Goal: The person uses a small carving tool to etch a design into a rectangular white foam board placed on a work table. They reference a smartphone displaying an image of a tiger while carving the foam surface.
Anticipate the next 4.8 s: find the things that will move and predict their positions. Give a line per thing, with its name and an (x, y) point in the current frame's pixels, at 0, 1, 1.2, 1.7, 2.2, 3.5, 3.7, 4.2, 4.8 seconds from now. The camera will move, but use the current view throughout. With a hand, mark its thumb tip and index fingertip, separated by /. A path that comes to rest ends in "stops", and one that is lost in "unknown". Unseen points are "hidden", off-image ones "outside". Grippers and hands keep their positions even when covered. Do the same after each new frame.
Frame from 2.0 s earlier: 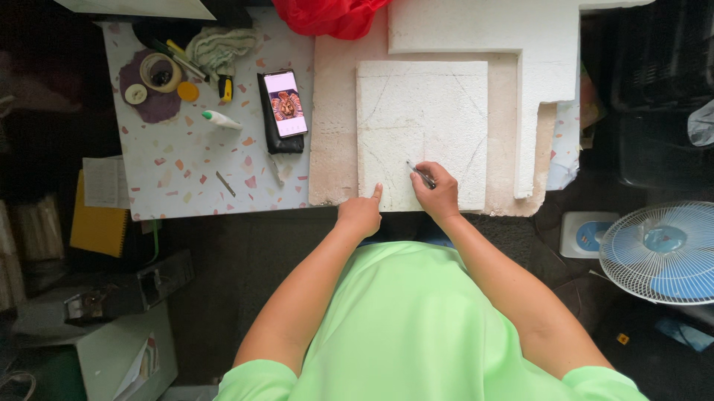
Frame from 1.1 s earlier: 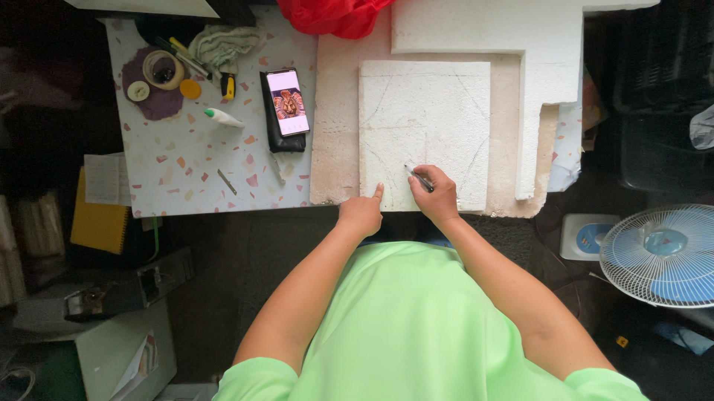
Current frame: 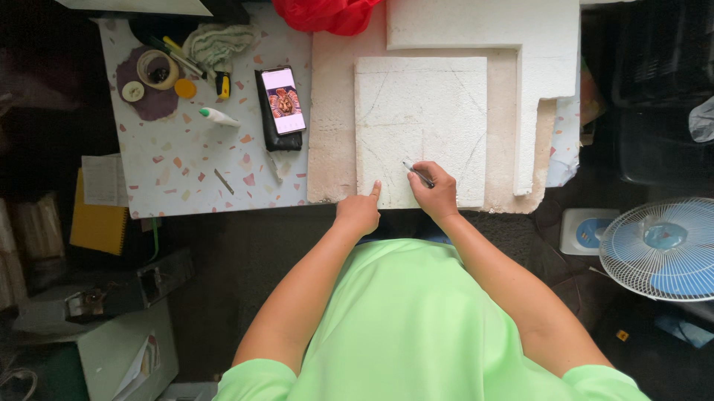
right hand: (410, 175)/(413, 167) (407, 175)/(410, 167) (403, 179)/(405, 171) (400, 184)/(402, 176) (401, 185)/(402, 177) (407, 174)/(411, 167) stops

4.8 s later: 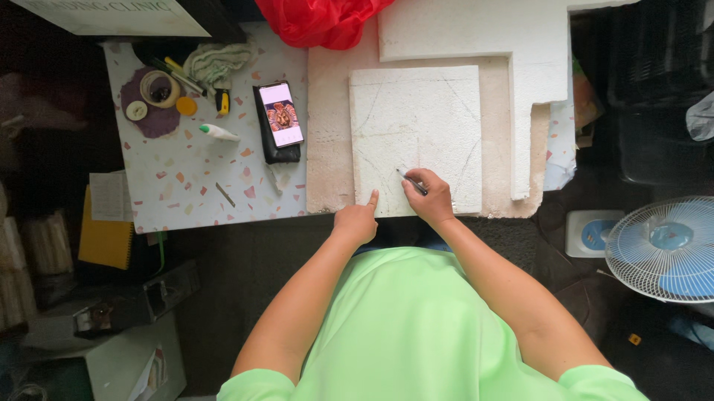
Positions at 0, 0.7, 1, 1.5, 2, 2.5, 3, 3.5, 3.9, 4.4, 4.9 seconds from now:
small pen-like carving tool: (413, 183) (461, 176) (456, 178) (464, 176) (458, 176) (460, 178) stops
right hand: (403, 182)/(405, 175) (449, 175)/(452, 166) (444, 178)/(446, 169) (454, 173)/(453, 165) (445, 175)/(447, 167) (447, 177)/(449, 171) stops

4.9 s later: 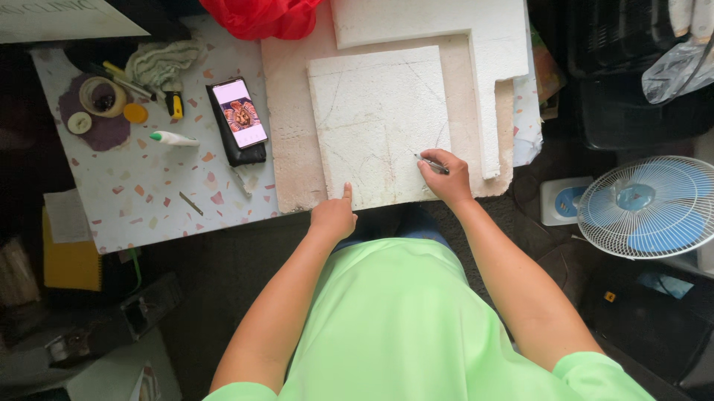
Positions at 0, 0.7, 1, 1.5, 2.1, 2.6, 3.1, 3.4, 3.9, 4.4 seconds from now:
small pen-like carving tool: (432, 164) (432, 163) (436, 165) (432, 163) (428, 160) (436, 164) (440, 171) (439, 176) (438, 176) (441, 184)
right hand: (420, 165)/(421, 157) (419, 164)/(420, 155) (422, 167)/(424, 159) (420, 166)/(421, 157) (417, 162)/(417, 153) (424, 166)/(426, 157) (428, 170)/(430, 163) (426, 175)/(429, 168) (426, 175)/(429, 168) (430, 182)/(432, 175)

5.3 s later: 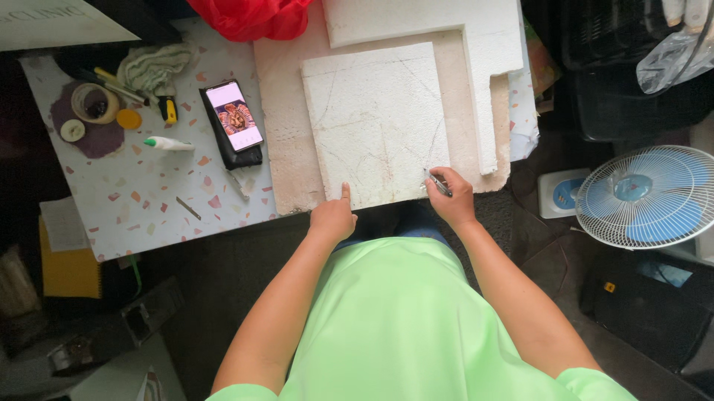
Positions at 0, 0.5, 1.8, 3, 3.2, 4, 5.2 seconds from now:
small pen-like carving tool: (438, 183) (435, 190) (418, 191) (382, 186) (381, 188) (389, 187) (394, 193)
right hand: (426, 182)/(430, 174) (424, 188)/(427, 182) (406, 193)/(410, 185) (373, 191)/(370, 183) (373, 192)/(369, 184) (380, 192)/(377, 184) (384, 198)/(382, 189)

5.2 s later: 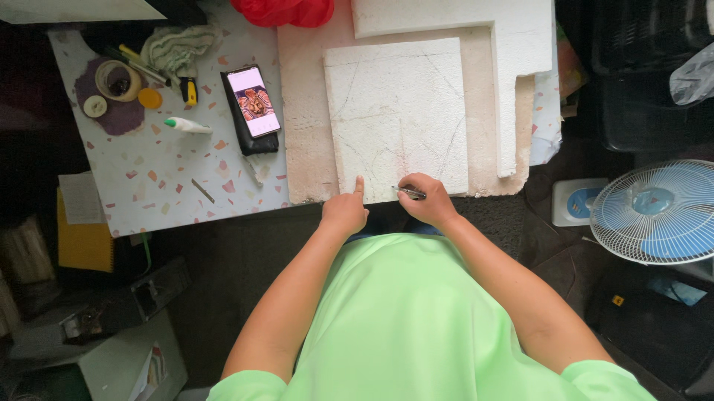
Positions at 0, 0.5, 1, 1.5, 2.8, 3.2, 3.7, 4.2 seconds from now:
small pen-like carving tool: (409, 190) (410, 191) (417, 185) (412, 186) (423, 184) (422, 184) (423, 185) (435, 183)
right hand: (399, 195)/(398, 186) (400, 194)/(399, 185) (404, 188)/(402, 179) (402, 189)/(401, 180) (412, 188)/(410, 180) (412, 188)/(411, 182) (411, 189)/(410, 182) (424, 185)/(423, 178)

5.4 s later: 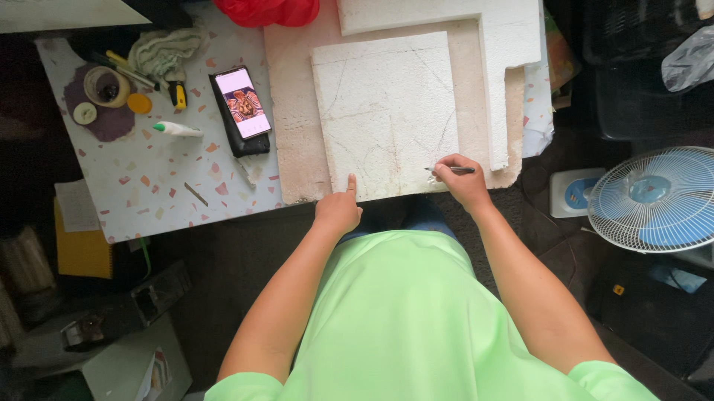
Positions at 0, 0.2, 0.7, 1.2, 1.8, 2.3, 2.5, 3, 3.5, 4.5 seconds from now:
small pen-like carving tool: (452, 169) (456, 172) (426, 182) (435, 181) (420, 181) (415, 182) (419, 179) stops
right hand: (434, 168)/(434, 164) (441, 170)/(442, 163) (414, 184)/(412, 176) (423, 183)/(421, 176) (408, 185)/(407, 177) (403, 186)/(400, 178) (406, 183)/(404, 176) stops

